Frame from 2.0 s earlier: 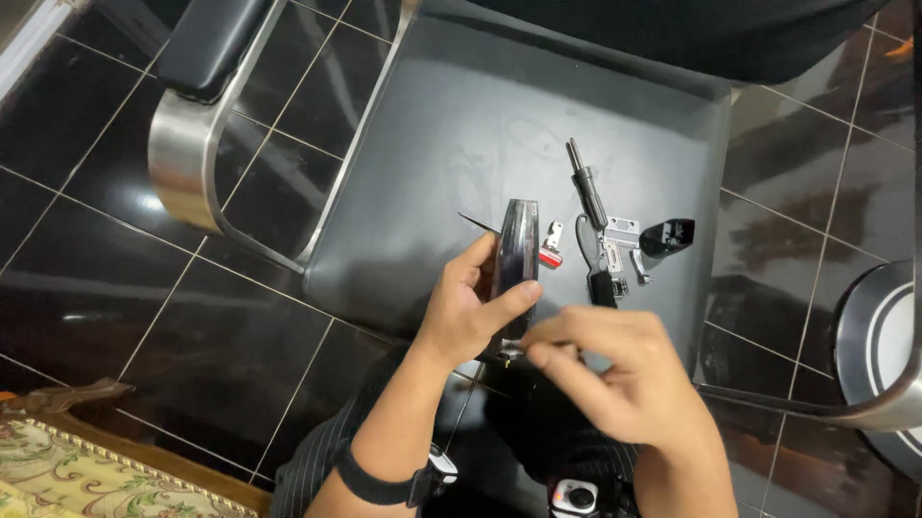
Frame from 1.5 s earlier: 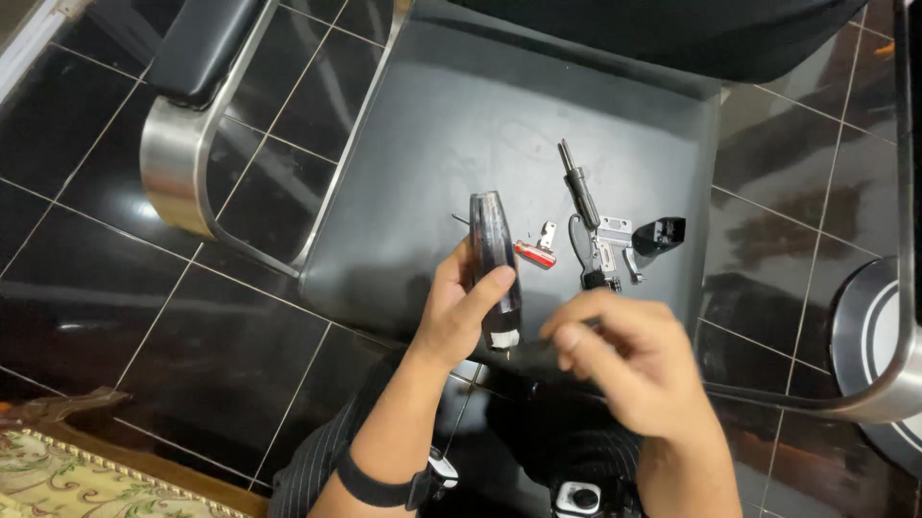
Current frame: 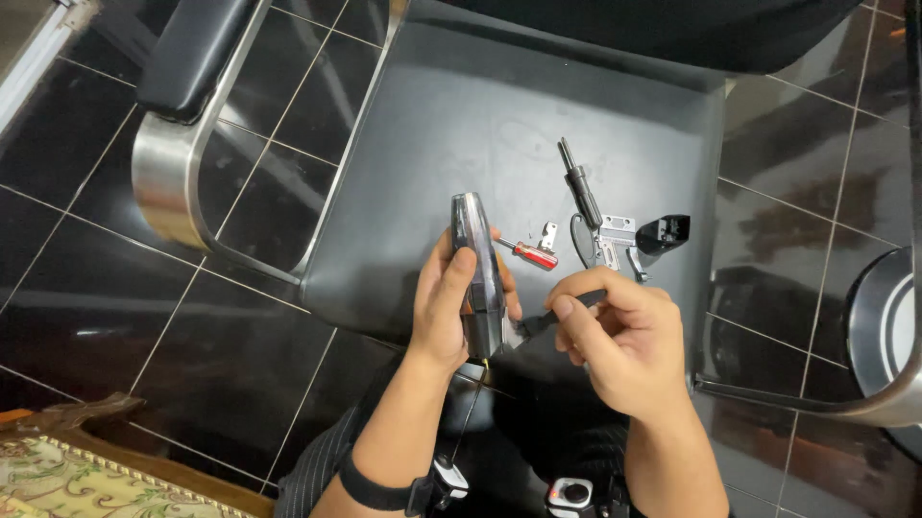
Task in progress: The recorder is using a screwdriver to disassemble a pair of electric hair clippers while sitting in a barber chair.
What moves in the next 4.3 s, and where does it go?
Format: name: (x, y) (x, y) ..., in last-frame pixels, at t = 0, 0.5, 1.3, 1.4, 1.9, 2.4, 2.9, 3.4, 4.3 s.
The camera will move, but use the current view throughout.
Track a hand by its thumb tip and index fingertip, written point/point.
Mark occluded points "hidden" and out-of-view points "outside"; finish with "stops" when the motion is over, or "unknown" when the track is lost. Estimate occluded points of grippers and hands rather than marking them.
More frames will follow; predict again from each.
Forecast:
translucent dark hair clipper body: (477, 273) (468, 263) (415, 253) (416, 256) (428, 256) (475, 269) (466, 268) (470, 271) (465, 262)
small black cleaning brush: (556, 314) hidden hidden hidden hidden (582, 303) hidden hidden (507, 306)
small whitish plastic piece: (510, 335) (508, 311) (475, 274) (463, 287) hidden hidden hidden hidden hidden
left hand: (463, 252)/(492, 233) (454, 238)/(475, 226) (367, 226)/(425, 206) (368, 227)/(428, 207) (381, 225)/(446, 198) (442, 230)/(496, 214) (430, 230)/(486, 212) (434, 234)/(488, 212) (427, 227)/(476, 208)
right hand: (563, 299)/(555, 308) (546, 282)/(541, 308) (491, 286)/(493, 271) (476, 298)/(477, 276) (477, 305)/(474, 281) (606, 273)/(570, 285) (502, 353)/(494, 343) (510, 347)/(500, 357) (534, 317)/(522, 330)

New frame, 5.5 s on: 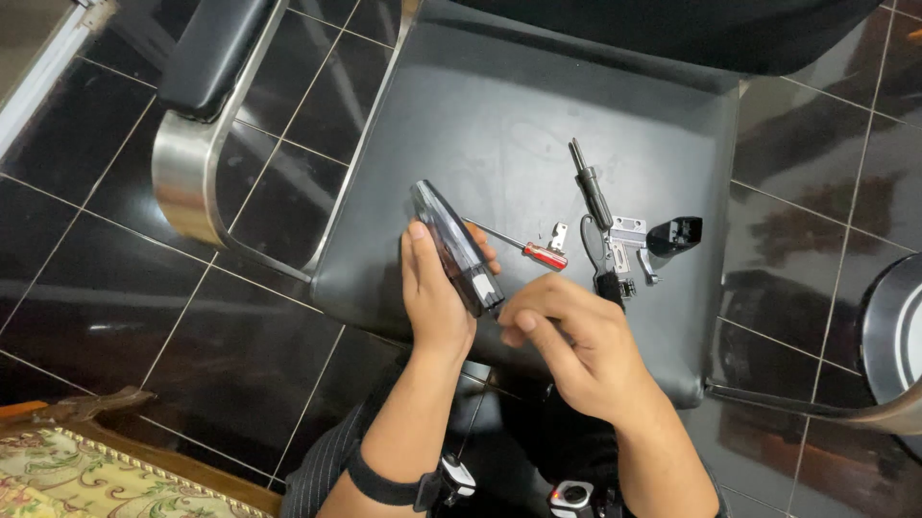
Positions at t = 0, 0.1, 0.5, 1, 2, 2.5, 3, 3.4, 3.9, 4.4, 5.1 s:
translucent dark hair clipper body: (455, 248) (454, 247) (458, 248) (455, 264) (447, 265) (457, 255) (457, 253) (454, 253) (451, 257) stops
left hand: (411, 226)/(451, 227) (411, 228)/(448, 222) (425, 224)/(454, 209) (443, 228)/(440, 229) (420, 249)/(431, 231) (437, 232)/(431, 225) (444, 225)/(428, 227) (442, 226)/(429, 227) (451, 228)/(423, 224) (446, 229)/(433, 226) (440, 226)/(438, 231)
right hand: (530, 309)/(520, 316) (537, 309)/(525, 319) (527, 320)/(520, 321) (544, 315)/(537, 319) (522, 333)/(516, 336) (523, 330)/(517, 333) (545, 312)/(533, 315) (538, 309)/(529, 311) (549, 300)/(544, 306) stops

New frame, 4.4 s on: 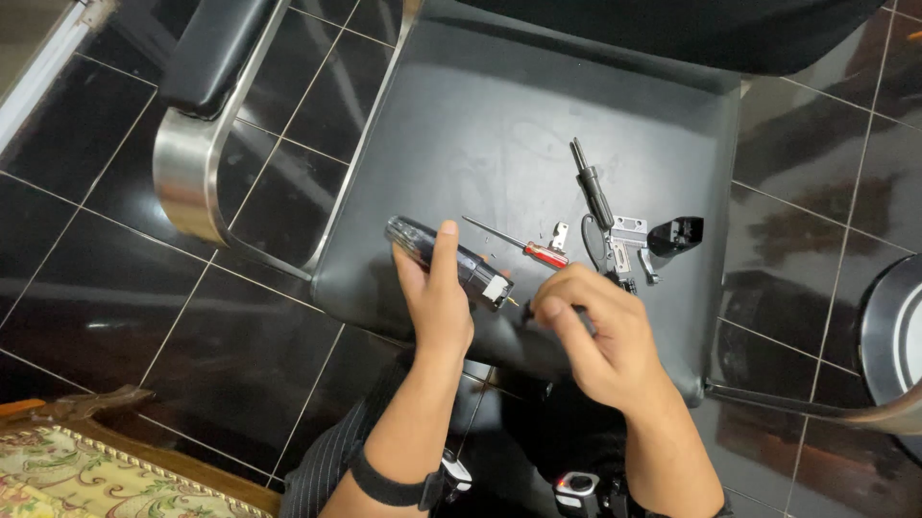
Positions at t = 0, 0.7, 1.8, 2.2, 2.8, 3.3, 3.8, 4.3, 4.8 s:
translucent dark hair clipper body: (451, 262) (450, 263) (452, 265) (453, 265) (457, 264) (466, 264) (474, 269) (484, 274) (479, 278)
small black cleaning brush: (534, 318) (524, 305) (520, 308) (514, 313) (521, 299) (532, 300) (524, 324) (536, 319) hidden
left hand: (448, 229)/(434, 226) (441, 226)/(439, 231) (433, 224)/(449, 230) (428, 224)/(451, 231) (433, 224)/(455, 231) (432, 228)/(468, 219) (426, 228)/(487, 221) (440, 230)/(496, 228) (454, 249)/(489, 239)
right hand: (550, 303)/(545, 314) (553, 302)/(541, 312) (546, 303)/(538, 316) (540, 307)/(532, 317) (548, 298)/(539, 308) (565, 299)/(552, 310) (547, 304)/(537, 318) (562, 298)/(557, 312) (612, 254)/(614, 246)

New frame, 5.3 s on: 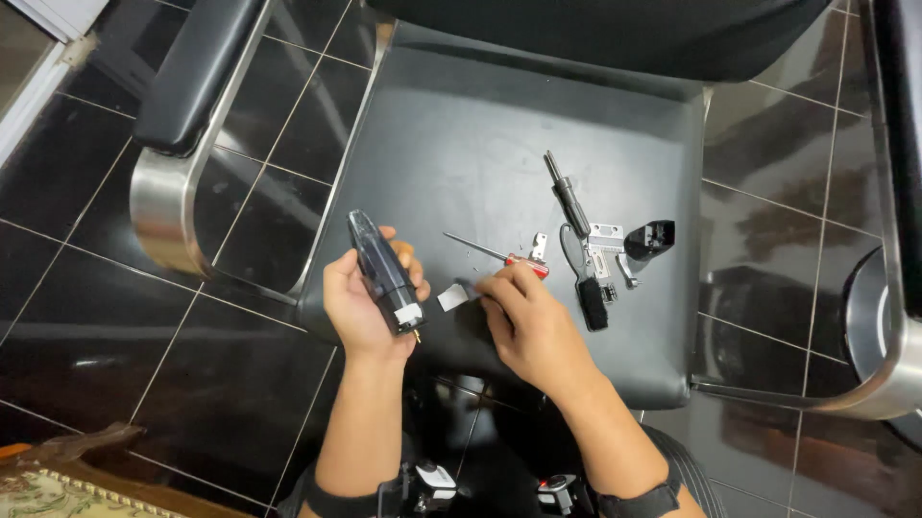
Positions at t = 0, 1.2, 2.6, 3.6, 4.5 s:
translucent dark hair clipper body: (385, 272) (452, 283) (471, 288) (448, 275) (484, 274)
red-handled screwdriver: (507, 259) (507, 259) (507, 259) (532, 220) (606, 278)
small whitish plastic piece: (454, 296) (643, 287) (644, 303) (644, 303) hidden
left hand: (349, 251)/(389, 234) (428, 257)/(463, 243) (448, 262)/(485, 252) (468, 263)/(460, 238) (498, 274)/(496, 249)
right hand: (489, 307)/(480, 291) (621, 294)/(636, 287) (560, 295)/(566, 286) (555, 254)/(567, 251) (672, 275)/(659, 269)

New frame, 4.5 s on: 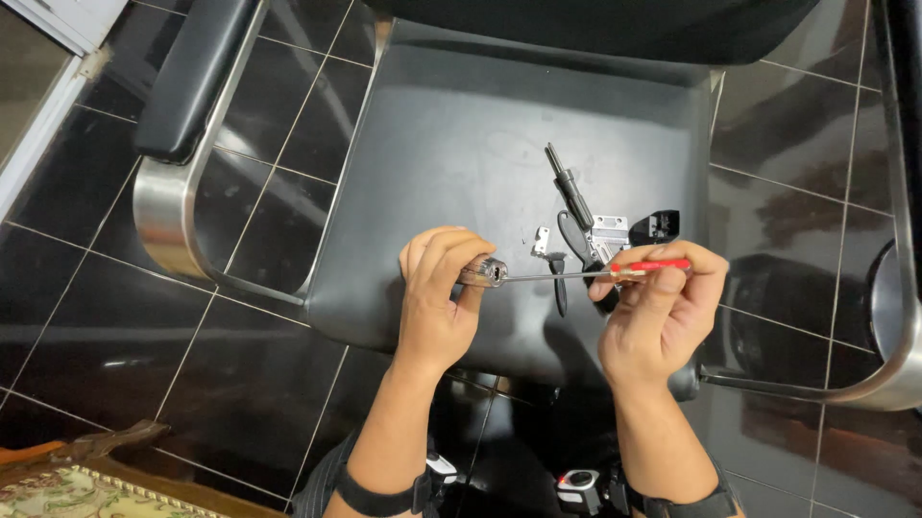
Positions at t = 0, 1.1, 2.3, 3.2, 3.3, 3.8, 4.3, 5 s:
red-handled screwdriver: (605, 273) (596, 284) (585, 267) (580, 258) (583, 257) stops
left hand: (493, 271)/(488, 246) (484, 268)/(488, 248) (473, 265)/(482, 239) stops
right hand: (669, 269)/(657, 263) (651, 297)/(653, 276) (623, 271)/(648, 232) (611, 258)/(653, 213) (612, 259)/(658, 213) (618, 263)/(656, 252) (628, 253)/(653, 246) (638, 253)/(664, 258)

